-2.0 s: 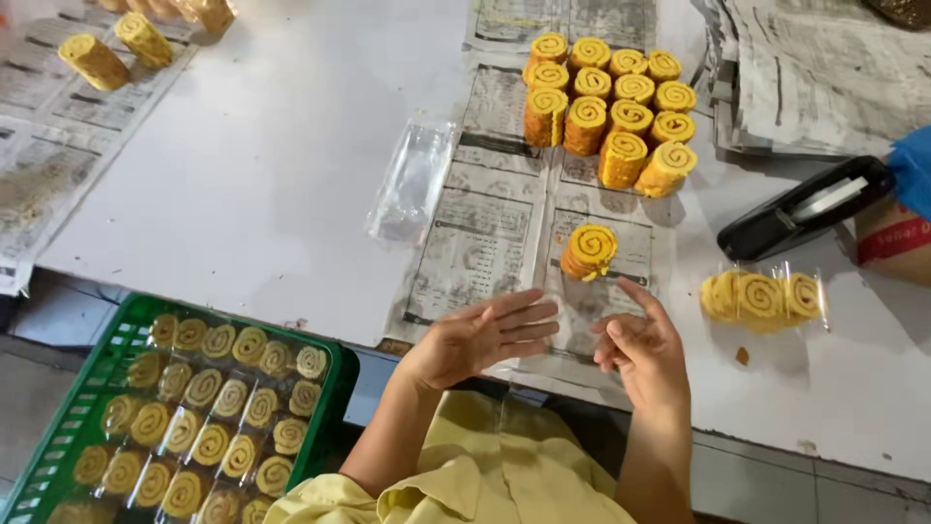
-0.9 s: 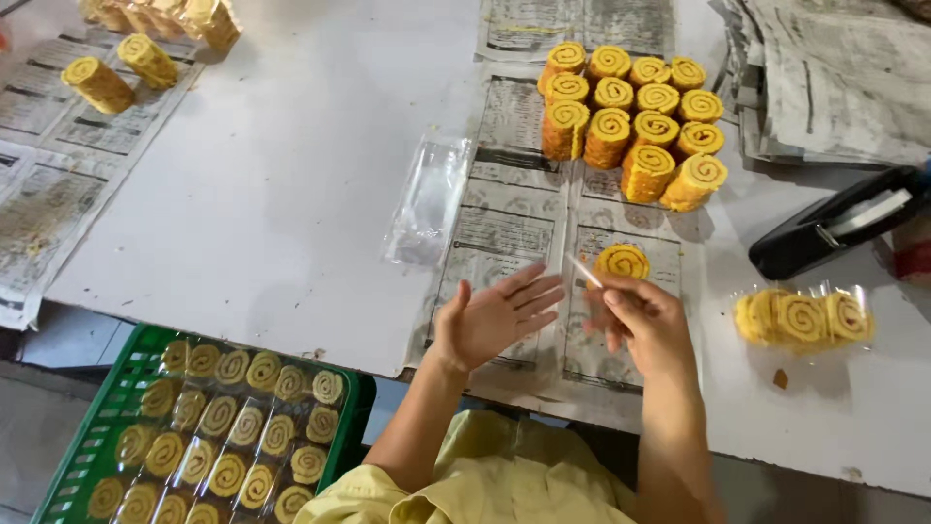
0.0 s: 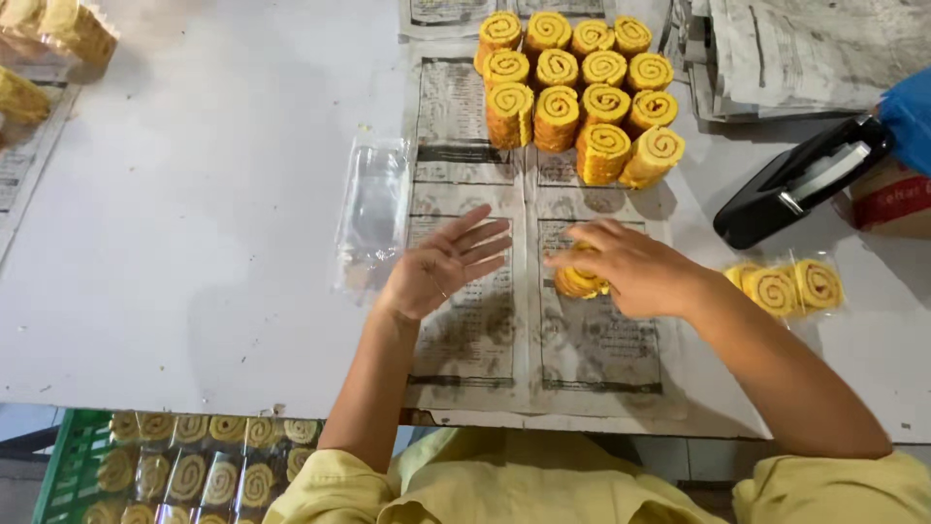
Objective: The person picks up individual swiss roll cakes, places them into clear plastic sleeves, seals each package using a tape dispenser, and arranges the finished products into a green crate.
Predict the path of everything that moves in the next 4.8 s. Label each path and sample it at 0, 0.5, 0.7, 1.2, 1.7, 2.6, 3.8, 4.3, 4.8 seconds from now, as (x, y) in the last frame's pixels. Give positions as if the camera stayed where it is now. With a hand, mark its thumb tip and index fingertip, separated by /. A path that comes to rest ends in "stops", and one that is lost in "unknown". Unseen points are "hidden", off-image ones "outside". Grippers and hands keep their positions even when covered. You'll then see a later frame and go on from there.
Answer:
yellow swiss roll slice: (582, 263) (586, 265) (593, 263) (538, 261) (513, 214) (495, 229) (490, 231) (521, 245) (527, 243)
clear plastic sleeve: (463, 271) (454, 263) (457, 267) (477, 252) (475, 237) (502, 225) (482, 235) (523, 238) (488, 254)
left hand: (456, 270)/(488, 209) (453, 268)/(491, 206) (458, 272)/(497, 212) (469, 244)/(503, 216) (461, 240)/(490, 207) (450, 233)/(484, 208) (446, 231)/(480, 201) (420, 229)/(513, 223) (468, 266)/(504, 227)
right hand: (619, 277)/(550, 260) (606, 282)/(566, 265) (607, 283)/(569, 254) (542, 291)/(548, 224) (496, 238)/(523, 184) (529, 216)/(541, 192) (482, 262)/(493, 195) (505, 277)/(542, 214) (507, 273)/(558, 212)

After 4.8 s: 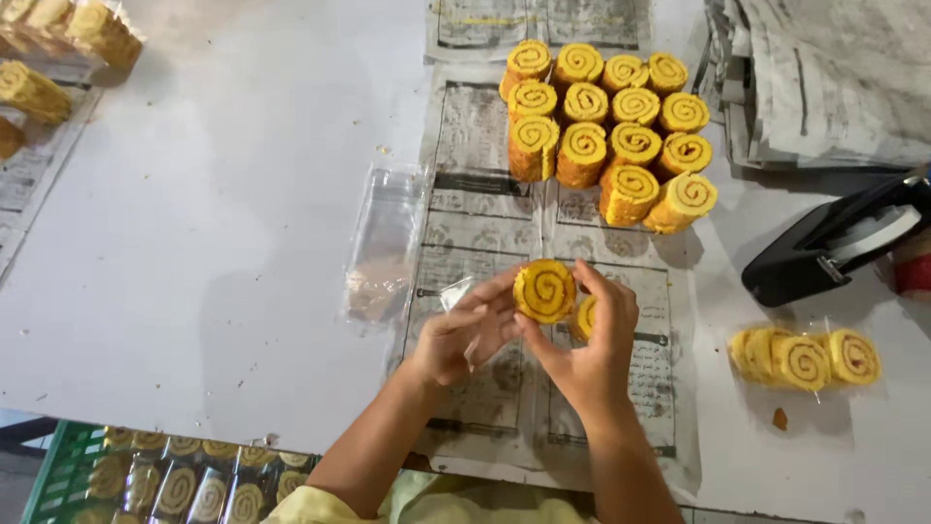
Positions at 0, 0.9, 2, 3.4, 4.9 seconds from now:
yellow swiss roll slice: (544, 291) (532, 298) (498, 283) (518, 299) (510, 298)
clear plastic sleeve: (502, 298) (525, 303) (501, 284) (515, 292) (510, 293)
left hand: (480, 309)/(520, 267) (508, 303)/(534, 278) (494, 277)/(497, 266) (526, 298)/(524, 279) (513, 294)/(515, 268)
right hand: (521, 320)/(580, 263) (507, 331)/(565, 274) (546, 313)/(554, 265) (506, 341)/(530, 327) (526, 314)/(541, 267)

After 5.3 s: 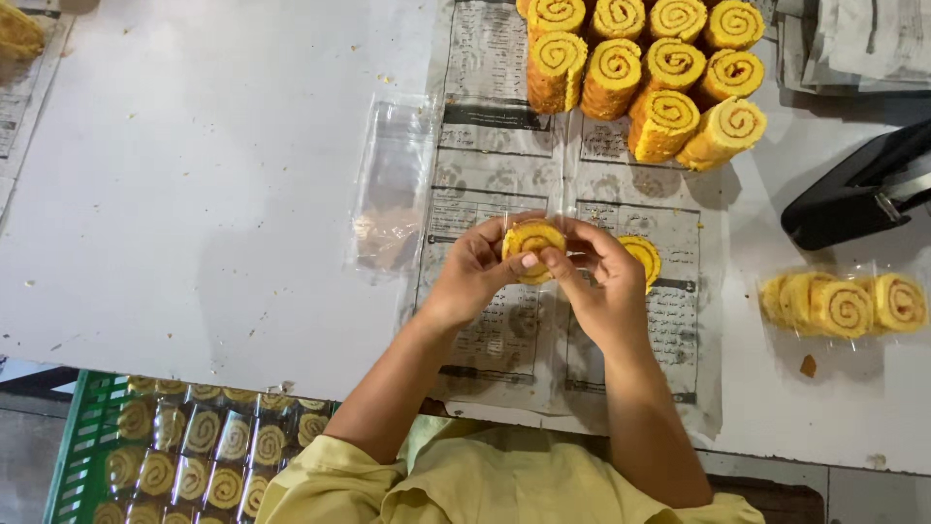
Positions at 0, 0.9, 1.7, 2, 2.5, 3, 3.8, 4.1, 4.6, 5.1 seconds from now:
yellow swiss roll slice: (534, 249) (534, 257) (547, 250) (545, 253) (545, 251) (527, 274) (540, 270) (539, 276) (533, 271) (532, 265)
clear plastic sleeve: (534, 245) (534, 252) (546, 245) (545, 248) (545, 248) (529, 271) (541, 269) (540, 273) (535, 266) (534, 262)
left hand: (539, 252)/(539, 213) (536, 256)/(535, 207) (529, 252)/(532, 234) (531, 255)/(532, 239) (545, 275)/(535, 240) (521, 291)/(516, 259) (531, 288)/(534, 255) (530, 288)/(532, 262) (527, 288)/(525, 257) (521, 282)/(521, 255)
right hand: (543, 257)/(556, 224) (533, 262)/(550, 229) (552, 260)/(562, 233) (551, 259)/(562, 238) (540, 257)/(562, 230) (636, 359)/(648, 375) (898, 201)/(886, 227) (881, 195)/(878, 206) (873, 193)/(867, 211) (849, 218)/(848, 229)

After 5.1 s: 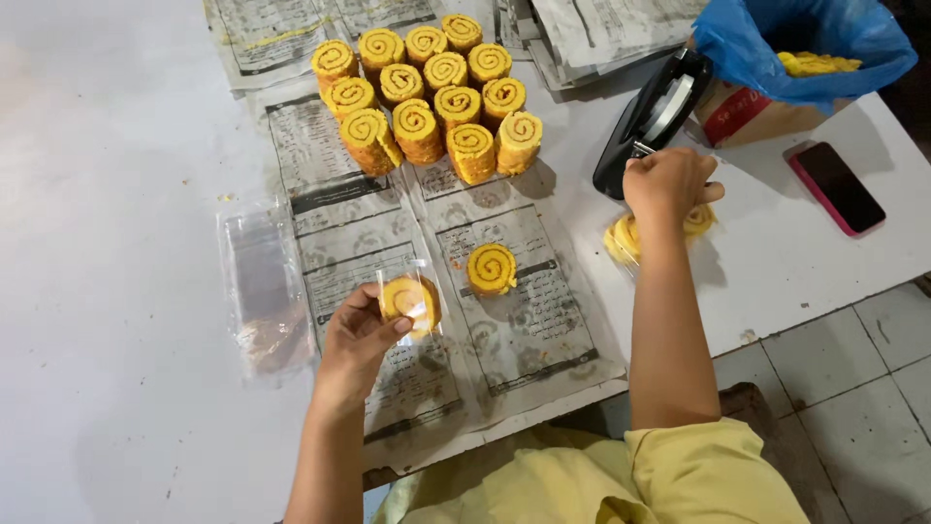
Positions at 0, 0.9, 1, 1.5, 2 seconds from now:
yellow swiss roll slice: (409, 304) (410, 289) (402, 290) (410, 286) (393, 288)
clear plastic sleeve: (409, 301) (410, 289) (402, 290) (410, 286) (393, 288)
left hand: (405, 323)/(396, 300) (410, 301)/(393, 275) (409, 303)/(391, 275) (406, 299)/(390, 269) (399, 300)/(382, 267)
right hand: (637, 166)/(641, 174) (429, 302)/(435, 301) (417, 300)/(423, 297) (429, 262)/(432, 244) (398, 291)/(405, 294)

